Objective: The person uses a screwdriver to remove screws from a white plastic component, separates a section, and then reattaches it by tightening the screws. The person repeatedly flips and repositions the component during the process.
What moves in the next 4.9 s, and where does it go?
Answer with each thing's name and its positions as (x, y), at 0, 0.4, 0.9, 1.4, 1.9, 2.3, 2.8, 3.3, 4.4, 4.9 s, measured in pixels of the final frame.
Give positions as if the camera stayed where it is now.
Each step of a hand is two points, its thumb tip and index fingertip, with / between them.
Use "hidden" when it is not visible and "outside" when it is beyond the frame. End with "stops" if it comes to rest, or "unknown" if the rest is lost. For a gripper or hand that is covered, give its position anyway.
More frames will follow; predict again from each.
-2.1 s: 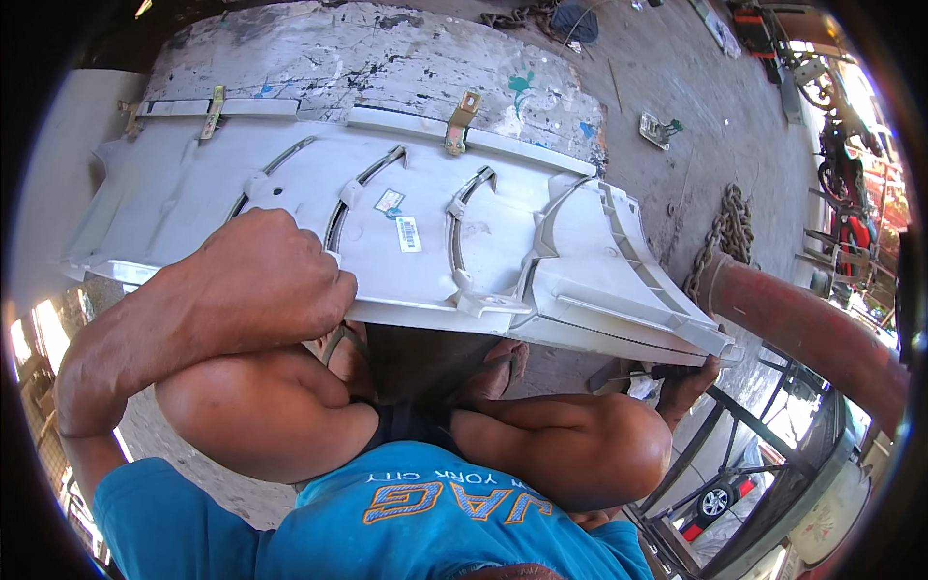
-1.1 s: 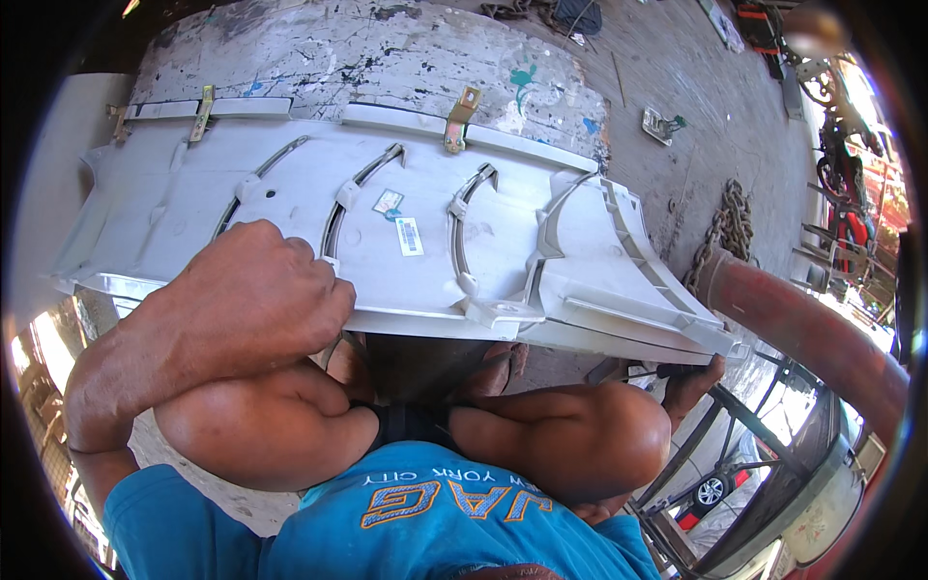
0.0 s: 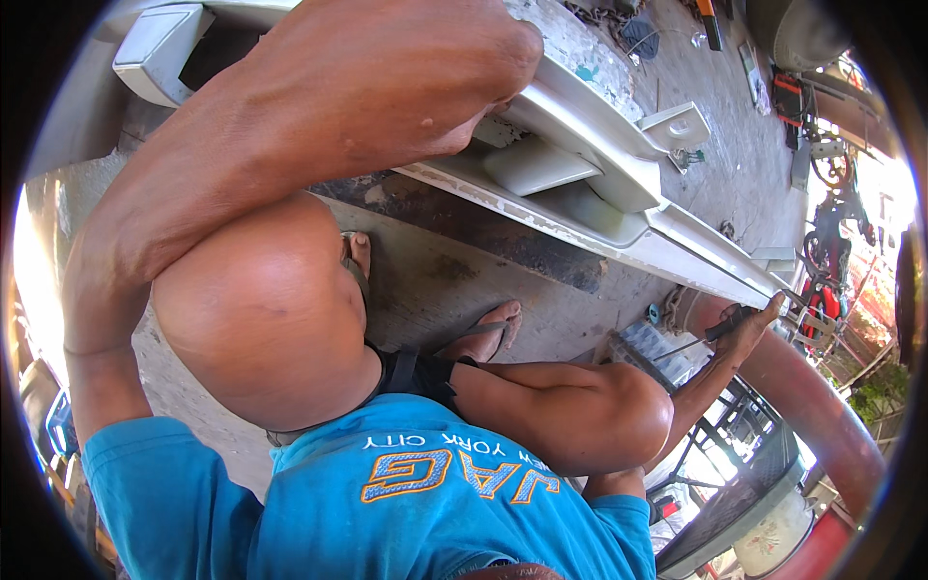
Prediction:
white plastic vented panel: (544, 130) (546, 129) (531, 123) (517, 118) (477, 149) (491, 107) (464, 129) (485, 130) (483, 119) (483, 119)
orange and black screwdriver: (718, 329) (719, 329) (723, 332) (719, 336) (680, 345) (662, 342) (637, 372) (632, 369) hidden hidden
left hand: (467, 64)/(479, 32) (466, 61)/(500, 12) (469, 80)/(513, 20) (440, 70)/(498, 19) (405, 154)/(411, 123) (408, 73)/(426, 60) (359, 165)/(356, 154) (393, 144)/(364, 122) (508, 323)/(503, 330) (568, 344)/(567, 333)
right hand: (763, 311)/(738, 302) (780, 288)/(753, 289) (778, 296)/(749, 294) (769, 297)/(744, 298) (735, 330)/(718, 310) (698, 335)/(695, 316) (565, 395)/(562, 363) (553, 423)/(549, 385) (582, 421)/(576, 385) (577, 447)/(573, 422)

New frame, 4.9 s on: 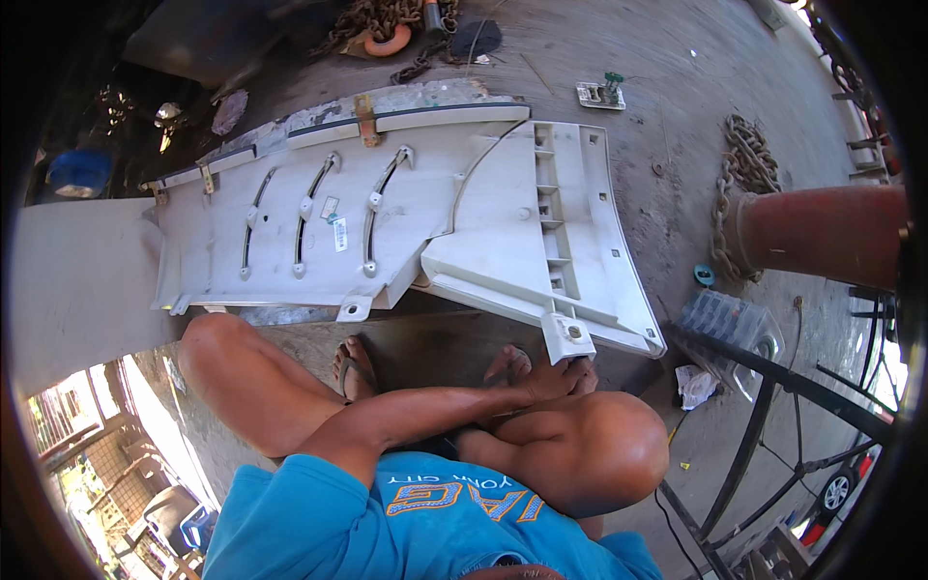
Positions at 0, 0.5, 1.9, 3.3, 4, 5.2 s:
left hand: (587, 363)/(591, 351) (593, 383)/(607, 347) (367, 347)/(394, 298) (385, 293)/(380, 266) (384, 304)/(381, 258) (275, 301)/(276, 283)
right hand: (488, 478)/(511, 452) (508, 472)/(526, 454) (654, 220)/(651, 215) (584, 243)/(601, 223) (583, 238)/(600, 221) (698, 307)/(671, 267)

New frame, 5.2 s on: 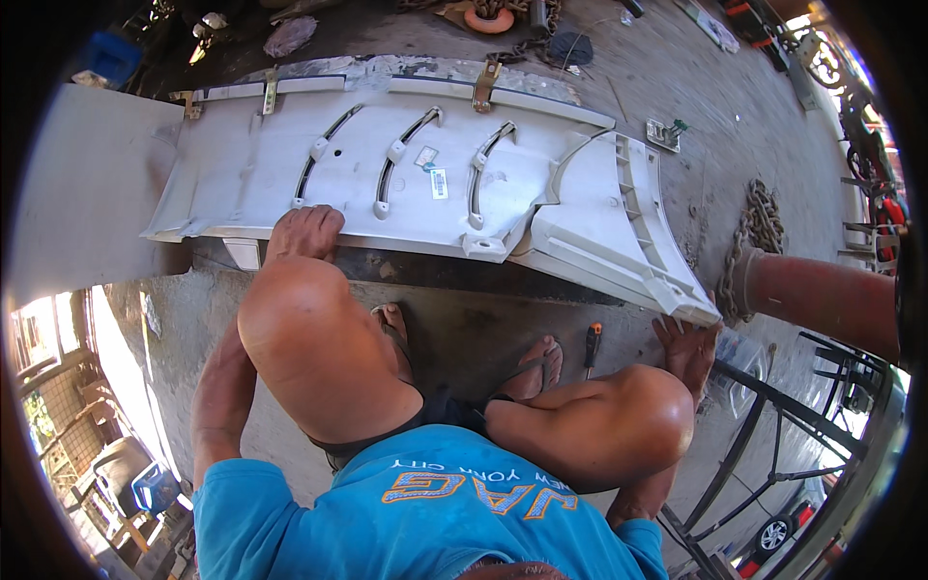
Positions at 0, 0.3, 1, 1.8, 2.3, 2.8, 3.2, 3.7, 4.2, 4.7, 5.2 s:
white plastic vented panel: (457, 186) (457, 180) (453, 152) (459, 187) (471, 200) (468, 202) (471, 205) (472, 207) (472, 211) (470, 208) (465, 203)
left hand: (322, 244)/(331, 224) (322, 234)/(329, 218) (323, 172)/(328, 139) (338, 252)/(349, 232) (371, 314)/(373, 264) (375, 206)/(359, 180) (397, 133)/(384, 92) (418, 136)/(390, 104) (429, 135)/(394, 95) (430, 128)/(394, 99) (408, 127)/(373, 90)
right hand: (723, 327)/(703, 292) (727, 282)/(723, 259) (755, 147)/(747, 147) (729, 257)/(737, 240) (746, 306)/(749, 284) (538, 181)/(541, 175) (496, 194)/(492, 168) (495, 194)/(495, 170) (488, 194)/(507, 175) (489, 190)/(507, 171) (511, 197)/(519, 180)

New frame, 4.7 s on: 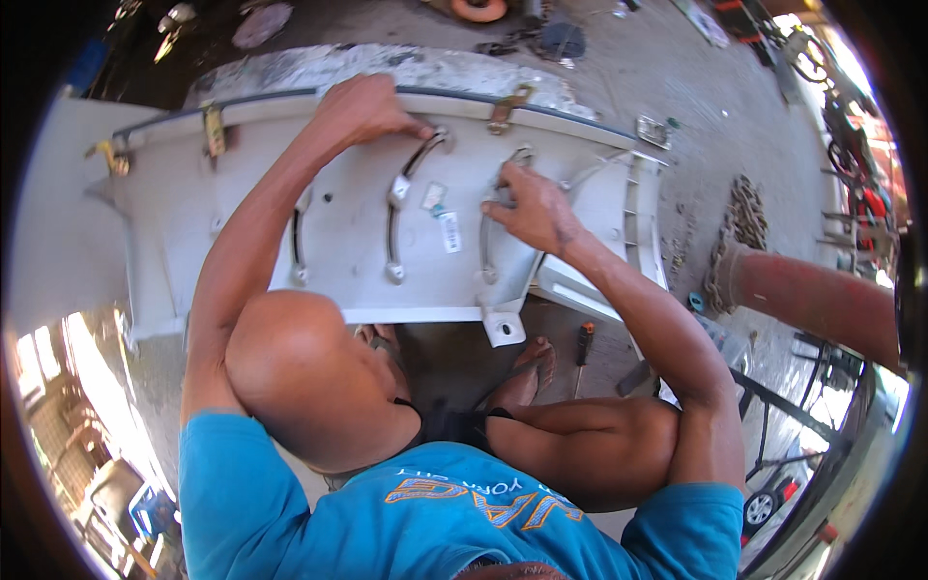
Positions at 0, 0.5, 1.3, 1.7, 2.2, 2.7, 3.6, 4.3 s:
white plastic vented panel: (467, 222) (458, 212) (488, 204) (499, 193) (483, 186) (549, 177) (502, 190) (510, 183)
left hand: (424, 137)/(380, 102) (397, 135)/(354, 91) (358, 126)/(343, 108) (328, 109)/(324, 91) (292, 96)/(284, 81) (320, 80)/(306, 85) (390, 78)/(369, 52) (502, 69)/(460, 8)
right hand: (489, 205)/(507, 183) (516, 217)/(522, 196) (670, 310)/(667, 307) (663, 309)/(663, 297) (629, 307)/(632, 290) (766, 283)/(750, 266) (663, 309)/(652, 294) (640, 303)/(625, 292)

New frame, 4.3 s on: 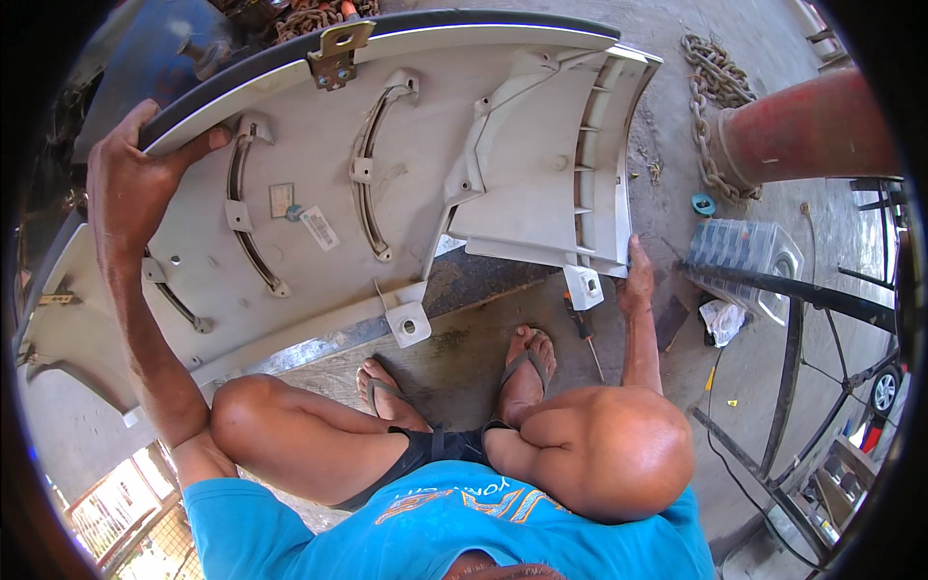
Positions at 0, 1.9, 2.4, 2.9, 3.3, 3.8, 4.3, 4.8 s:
white plastic vented panel: (362, 188) (389, 95) (396, 135) (400, 192) (368, 215) (385, 209) (380, 202) (379, 199)
left hand: (216, 135)/(178, 123) (262, 78)/(272, 87) (309, 134)/(319, 140) (326, 164)/(329, 176) (302, 170)/(290, 183) (302, 168)/(290, 164) (293, 168)/(258, 148) (287, 177)/(259, 150)

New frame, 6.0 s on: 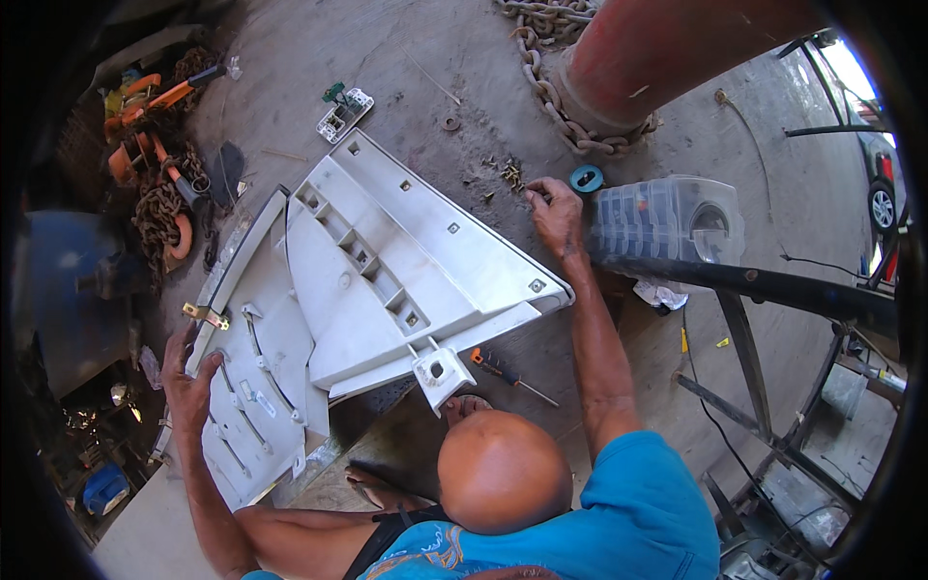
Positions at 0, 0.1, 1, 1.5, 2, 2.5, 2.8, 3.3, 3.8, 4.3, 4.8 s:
orange and black screwdriver: (509, 376) (509, 376) (509, 376) (509, 376) (509, 376) (509, 376) (509, 376) (505, 373) (501, 370) (501, 377) (602, 298)
small brass screw: (525, 190) (525, 190) (524, 182) (544, 199) (525, 189) (515, 181) (420, 182) (316, 193) (319, 196) (321, 204) hidden
left hand: (218, 356)/(194, 322) (238, 354)/(216, 317) (396, 369)/(381, 325) (397, 364)/(382, 326) (427, 281)/(429, 250) (503, 213)/(510, 194) (355, 166)/(356, 147) (311, 197)/(310, 189) (320, 198)/(316, 193) (316, 211)/(323, 199) (328, 210)/(332, 197)
right hand: (530, 193)/(532, 187) (531, 193)/(533, 186) (530, 177)/(533, 176) (546, 183)/(541, 183) (539, 189)/(518, 180) (528, 184)/(517, 188) (545, 279)/(543, 264) (501, 358)/(502, 349) (495, 362)/(498, 350) (495, 370)/(497, 345) (605, 294)/(611, 252)

